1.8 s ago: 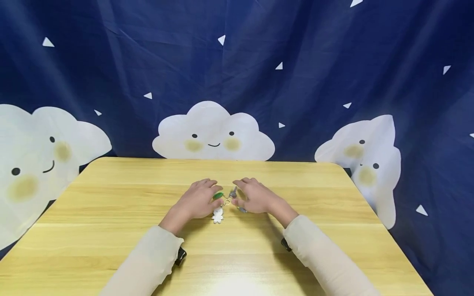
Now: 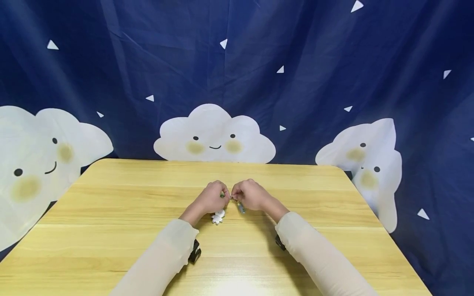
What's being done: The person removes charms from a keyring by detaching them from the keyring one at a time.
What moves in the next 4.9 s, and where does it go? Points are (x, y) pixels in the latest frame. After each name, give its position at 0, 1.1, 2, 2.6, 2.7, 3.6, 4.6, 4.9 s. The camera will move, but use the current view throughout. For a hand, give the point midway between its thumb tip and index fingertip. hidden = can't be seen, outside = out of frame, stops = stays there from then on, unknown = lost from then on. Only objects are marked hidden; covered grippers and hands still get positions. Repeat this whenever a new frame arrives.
gold keyring with key, panda and green charms: (226, 203) (230, 192) (233, 178) stops
small gray charm: (241, 208) (237, 188) (239, 178) stops
left hand: (226, 200) (226, 185) (231, 169) (231, 160) (231, 160) (233, 165) (232, 163) (232, 161)
right hand: (232, 198) (232, 181) (234, 168) stops

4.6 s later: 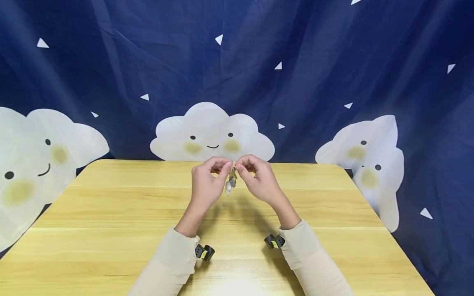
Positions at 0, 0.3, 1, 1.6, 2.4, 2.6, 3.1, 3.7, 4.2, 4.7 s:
left hand: (230, 163) (229, 161) (228, 161) (228, 162) (226, 164) (225, 164) (225, 164) (226, 169) (227, 171) (229, 173)

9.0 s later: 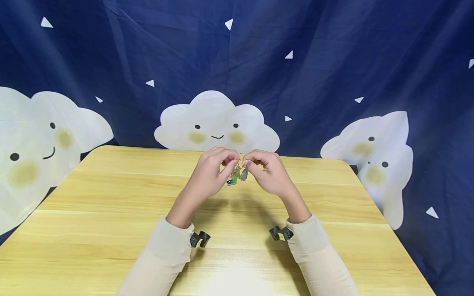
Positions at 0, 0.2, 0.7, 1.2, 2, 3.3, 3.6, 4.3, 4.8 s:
left hand: (236, 160) (237, 160) (238, 166) (235, 164) (232, 169) (233, 159) stops

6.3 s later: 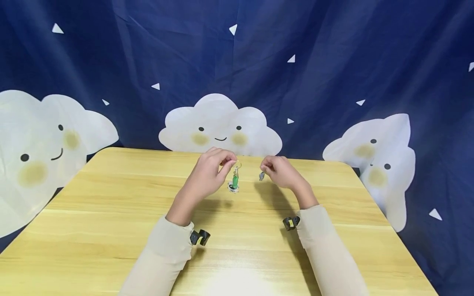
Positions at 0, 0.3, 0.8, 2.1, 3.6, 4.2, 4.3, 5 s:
gold keyring with key, panda and green charms: (236, 178) (235, 178) (235, 180) (234, 179) (245, 183) (237, 181) stops
left hand: (234, 161) (234, 162) (235, 164) (233, 164) (241, 170) (238, 167) stops
right hand: (261, 170) (264, 171) (262, 171) (256, 166) (250, 172) (246, 173) (246, 173) (244, 170)

